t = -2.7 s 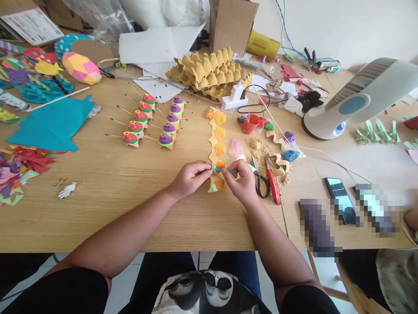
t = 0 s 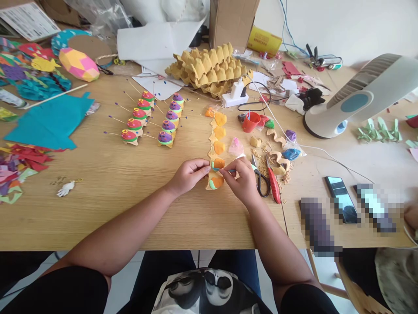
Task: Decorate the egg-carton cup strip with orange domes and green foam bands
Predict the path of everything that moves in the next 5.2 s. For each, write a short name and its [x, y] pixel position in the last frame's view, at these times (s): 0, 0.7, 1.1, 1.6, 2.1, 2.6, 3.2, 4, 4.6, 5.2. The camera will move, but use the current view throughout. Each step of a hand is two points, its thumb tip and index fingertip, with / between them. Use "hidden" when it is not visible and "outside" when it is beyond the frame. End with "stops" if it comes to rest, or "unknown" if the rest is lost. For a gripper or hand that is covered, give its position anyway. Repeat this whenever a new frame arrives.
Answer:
left hand: [212, 168]/[211, 174] [211, 168]/[210, 174] [209, 165]/[211, 170] [209, 165]/[212, 167] [207, 164]/[211, 162] [208, 163]/[212, 163] [207, 162]/[211, 161] [208, 165]/[210, 166] [208, 164]/[212, 164] [207, 166]/[208, 170]

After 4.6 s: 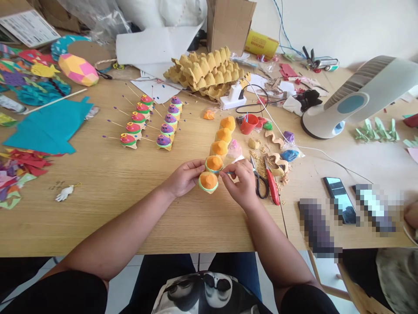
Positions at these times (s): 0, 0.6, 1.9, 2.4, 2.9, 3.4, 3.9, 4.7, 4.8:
thin blue sculpting tool: [226, 173] [224, 172] [220, 174] [222, 173] [221, 175] [221, 174] [222, 174] [238, 171] [239, 171]
left hand: [206, 167]/[210, 167] [206, 168]/[207, 172] [210, 173]/[206, 182] [212, 174]/[213, 180] [212, 173]/[213, 179] [212, 175]/[211, 182] [212, 175]/[212, 182] [207, 168]/[212, 165] [208, 169]/[213, 167]

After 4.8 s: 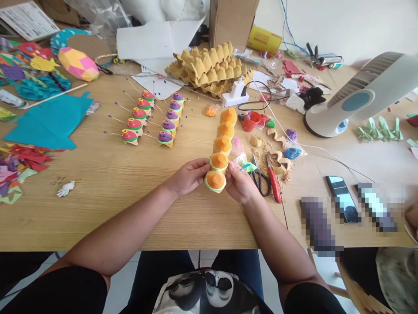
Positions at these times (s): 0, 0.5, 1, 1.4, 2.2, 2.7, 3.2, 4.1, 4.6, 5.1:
egg-carton strip with orange domes: [223, 147] [220, 148] [221, 148] [220, 149] [220, 148] [220, 148] [220, 147] [217, 148] [217, 147] [212, 141]
left hand: [210, 166]/[215, 164] [211, 163]/[214, 165] [209, 161]/[212, 166] [207, 160]/[212, 166] [209, 159]/[214, 164] [209, 161]/[213, 166] [210, 161]/[213, 165] [211, 166]/[212, 167] [207, 161]/[211, 164] [204, 154]/[204, 159]
right hand: [229, 163]/[226, 168] [226, 164]/[224, 168] [225, 164]/[224, 170] [225, 164]/[224, 170] [224, 165]/[223, 171] [225, 164]/[224, 171] [226, 163]/[224, 169] [220, 168]/[219, 168] [220, 171]/[216, 167] [235, 160]/[231, 167]

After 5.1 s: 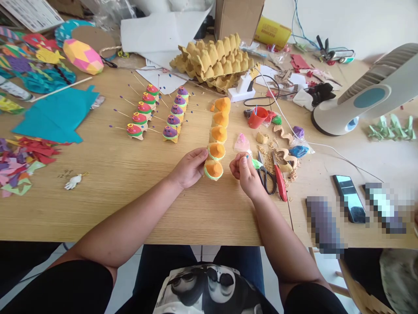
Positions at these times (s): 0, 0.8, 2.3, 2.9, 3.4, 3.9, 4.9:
egg-carton strip with orange domes: [218, 137] [222, 140] [221, 141] [225, 143] [227, 145] [227, 145] [225, 150]
thin blue sculpting tool: [245, 162] [231, 163] [232, 164] [231, 167] [236, 165] [239, 166] [239, 164]
left hand: [210, 150]/[210, 156] [213, 153]/[213, 159] [213, 155]/[214, 161] [213, 157]/[216, 162] stops
right hand: [243, 156]/[237, 164] [229, 163]/[227, 169] [229, 164]/[230, 169] [228, 168]/[229, 173] [233, 163]/[232, 171] [224, 166]/[223, 169] [226, 167]/[227, 169]

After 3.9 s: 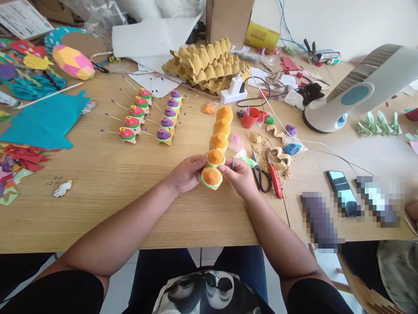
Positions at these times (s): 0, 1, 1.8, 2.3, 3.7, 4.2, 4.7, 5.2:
egg-carton strip with orange domes: [219, 144] [216, 151] [215, 161] [216, 163] [212, 166] [212, 171] stops
small bag of light green foam clay: [248, 161] [248, 161] [248, 161] [248, 161] [248, 161] [248, 161] [241, 158] [222, 171]
left hand: [207, 157]/[213, 163] [208, 160]/[211, 164] [206, 156]/[214, 163] [209, 160]/[215, 164] [201, 150]/[205, 163] [206, 154]/[211, 163] [207, 156]/[206, 161] [211, 165]/[215, 160]
right hand: [217, 166]/[218, 169] [220, 167]/[221, 169] [228, 161]/[232, 170] [226, 160]/[230, 171] [223, 161]/[220, 168] [236, 161]/[242, 159] [235, 158]/[239, 157] [210, 174]/[219, 168]

